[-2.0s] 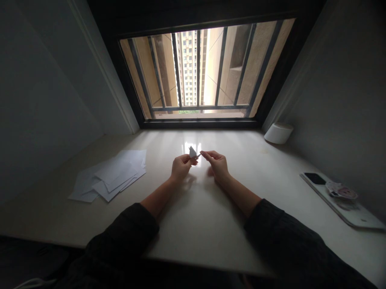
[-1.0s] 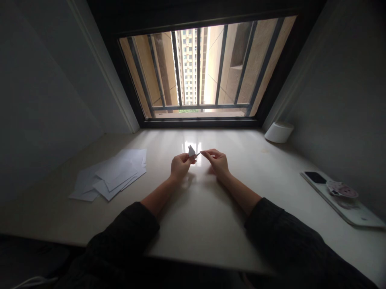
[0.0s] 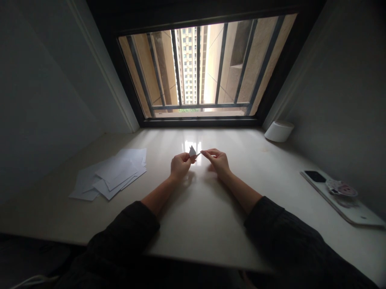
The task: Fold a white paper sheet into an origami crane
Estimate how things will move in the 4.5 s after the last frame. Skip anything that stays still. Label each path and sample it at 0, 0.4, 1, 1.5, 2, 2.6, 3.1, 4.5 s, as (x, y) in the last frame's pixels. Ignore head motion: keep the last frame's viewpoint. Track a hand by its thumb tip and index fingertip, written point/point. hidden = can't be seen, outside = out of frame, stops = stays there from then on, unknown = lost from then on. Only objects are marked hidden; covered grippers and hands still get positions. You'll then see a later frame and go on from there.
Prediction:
left hand: (196, 156)/(195, 159) (197, 157)/(196, 160) (197, 156)/(196, 159) (200, 157)/(198, 161) (200, 159)/(199, 162) (195, 154)/(195, 154) stops
right hand: (203, 152)/(202, 153) (202, 153)/(202, 155) (206, 150)/(202, 150) (204, 151)/(203, 154) (201, 153)/(200, 151) (198, 156)/(198, 158) (195, 160)/(198, 163) (198, 156)/(198, 159)

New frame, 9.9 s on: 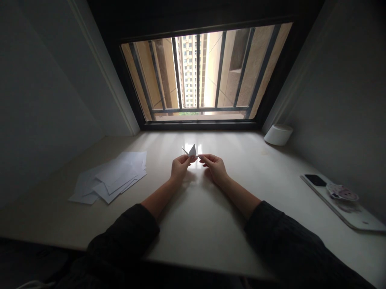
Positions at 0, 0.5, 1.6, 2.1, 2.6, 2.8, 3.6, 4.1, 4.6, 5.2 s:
white origami crane: (192, 153) (196, 155) stops
left hand: (195, 156)/(195, 157) (196, 159)/(197, 161) (200, 161)/(198, 158) (196, 158)/(197, 159) (200, 159)/(198, 160) (202, 157)/(198, 161) (200, 157)/(202, 166) (196, 154)/(198, 165) (193, 154)/(197, 165) (191, 154)/(197, 165)
right hand: (201, 157)/(199, 157) (203, 155)/(200, 154) (201, 158)/(200, 161) (201, 157)/(202, 159) (202, 157)/(200, 163) (203, 156)/(201, 163) stops

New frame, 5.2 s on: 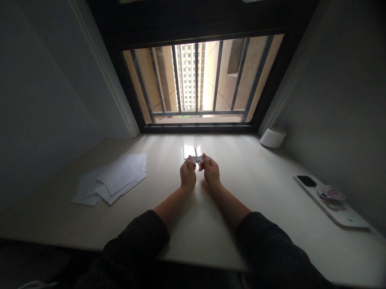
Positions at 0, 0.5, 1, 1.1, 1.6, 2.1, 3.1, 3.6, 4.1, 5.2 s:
white origami crane: (197, 159) (201, 158) (202, 158) (200, 158) (204, 161) (206, 163) (200, 157) stops
left hand: (190, 157)/(196, 167) (189, 154)/(197, 157) (196, 157)/(199, 158) (196, 157)/(198, 157) (201, 159)/(204, 159) (203, 161)/(207, 160) (195, 157)/(197, 152) (196, 162)/(198, 155) stops
right hand: (205, 155)/(201, 165) (205, 154)/(209, 163) (208, 155)/(207, 147) (205, 159)/(205, 148) (204, 161)/(202, 154) (207, 158)/(203, 157) (203, 161)/(199, 164) (201, 157)/(199, 167) (200, 159)/(199, 167) (196, 164)/(197, 166)

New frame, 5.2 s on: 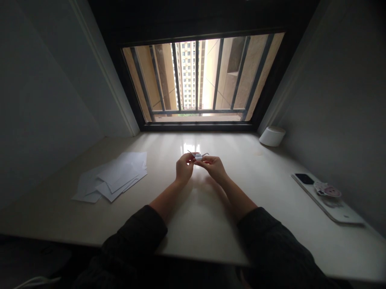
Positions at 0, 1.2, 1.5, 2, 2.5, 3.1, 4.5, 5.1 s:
white origami crane: (198, 157) (198, 156) (200, 157) (201, 156) (221, 157) (244, 164) stops
left hand: (195, 160)/(199, 154) (196, 159)/(198, 153) (198, 158)/(199, 152) (195, 155)/(196, 153) (197, 157)/(196, 152) (200, 158)/(200, 157) (150, 154)/(147, 150) (127, 167)/(114, 166)
right hand: (196, 162)/(197, 163) (207, 155)/(207, 153) (206, 156)/(206, 156) (208, 155)/(207, 154) (230, 154)/(229, 154) (252, 160)/(252, 160) (194, 166)/(191, 164) (193, 166)/(191, 164)

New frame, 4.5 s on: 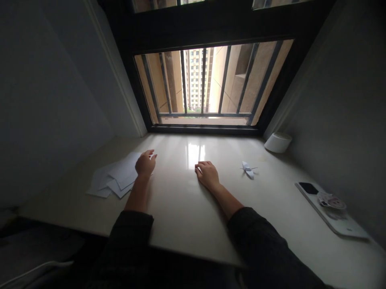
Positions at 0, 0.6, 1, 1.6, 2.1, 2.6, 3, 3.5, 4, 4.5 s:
white paper sheet: (124, 172) (129, 169) (187, 145) (196, 151) (194, 152) (194, 153) (196, 155) (196, 159) stops
left hand: (156, 155)/(154, 151) (136, 166)/(124, 164) (188, 150)/(185, 144) (199, 157)/(198, 153) (193, 154)/(191, 152) (193, 154)/(193, 151) (193, 153)/(192, 153) (196, 157)/(195, 153) stops
right hand: (197, 169)/(195, 167) (197, 169)/(195, 167) (202, 159)/(201, 157) (193, 166)/(195, 164) (202, 158)/(201, 158) (201, 159)/(203, 156) (204, 157)/(204, 154) stops

